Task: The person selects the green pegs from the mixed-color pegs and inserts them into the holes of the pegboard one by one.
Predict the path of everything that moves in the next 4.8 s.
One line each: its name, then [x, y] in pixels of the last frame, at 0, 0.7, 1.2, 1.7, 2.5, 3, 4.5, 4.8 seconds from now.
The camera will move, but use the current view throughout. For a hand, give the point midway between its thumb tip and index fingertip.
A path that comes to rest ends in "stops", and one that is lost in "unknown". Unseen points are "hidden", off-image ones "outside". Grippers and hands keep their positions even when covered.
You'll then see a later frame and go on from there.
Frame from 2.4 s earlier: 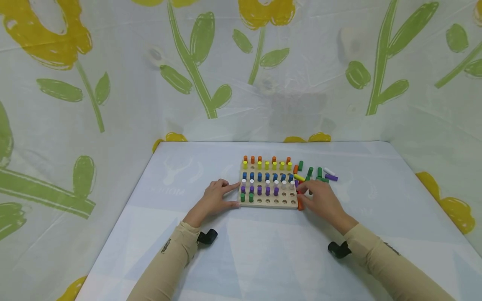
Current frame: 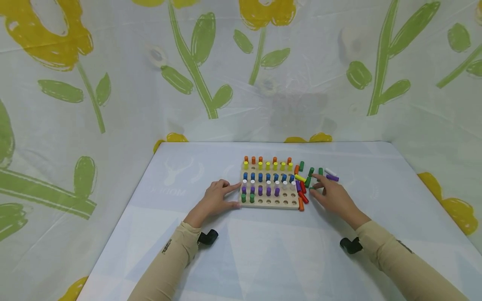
green wooden peg: [314, 187] [315, 187] [314, 189] [313, 189] [312, 190] [309, 191] [292, 199] [287, 198]
right hand: [311, 185] [312, 185] [311, 188] [312, 190] [312, 189] [310, 190] [291, 196] [285, 196]

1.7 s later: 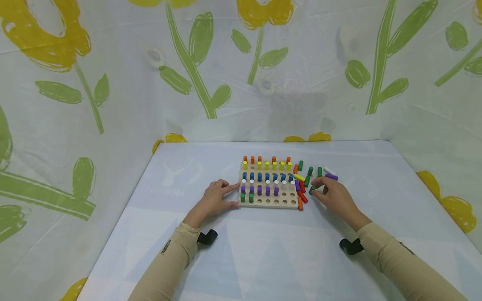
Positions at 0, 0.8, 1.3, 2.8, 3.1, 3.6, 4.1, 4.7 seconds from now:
green wooden peg: [313, 188] [311, 189] [308, 190] [291, 198] [286, 198] [279, 198] [272, 197] [267, 197]
right hand: [311, 190] [311, 189] [309, 190] [290, 196] [284, 196] [277, 197] [270, 196] [263, 196]

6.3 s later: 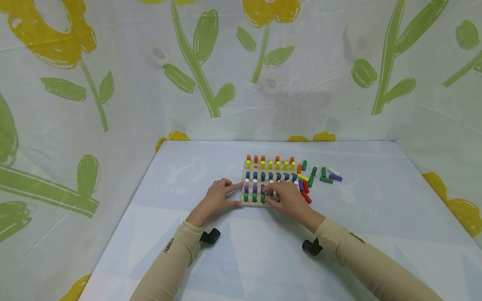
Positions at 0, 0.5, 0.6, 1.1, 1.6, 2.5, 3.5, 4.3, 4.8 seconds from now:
right hand: [262, 197] [266, 199] [267, 199] [271, 199] [276, 199] [285, 197] [296, 194] [306, 190] [309, 187]

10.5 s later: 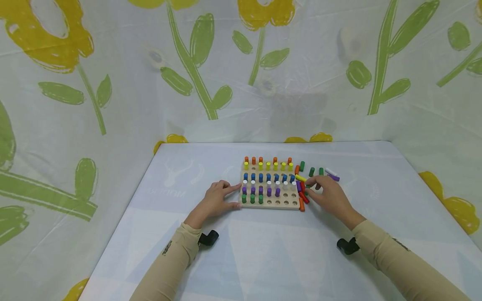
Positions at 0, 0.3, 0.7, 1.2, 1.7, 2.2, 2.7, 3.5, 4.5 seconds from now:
green wooden peg: [308, 188] [304, 190] [300, 194] [296, 197] [291, 198] [286, 198] [279, 199] [270, 199] [270, 199]
right hand: [305, 189] [303, 190] [299, 192] [294, 194] [289, 195] [283, 195] [276, 197] [268, 199] [270, 198]

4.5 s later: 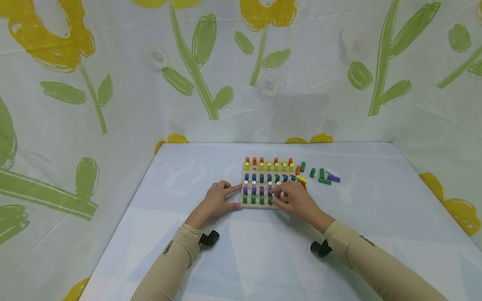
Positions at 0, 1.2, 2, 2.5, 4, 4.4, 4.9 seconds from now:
right hand: [271, 199] [290, 195] [298, 192] [304, 188] [313, 173] stops

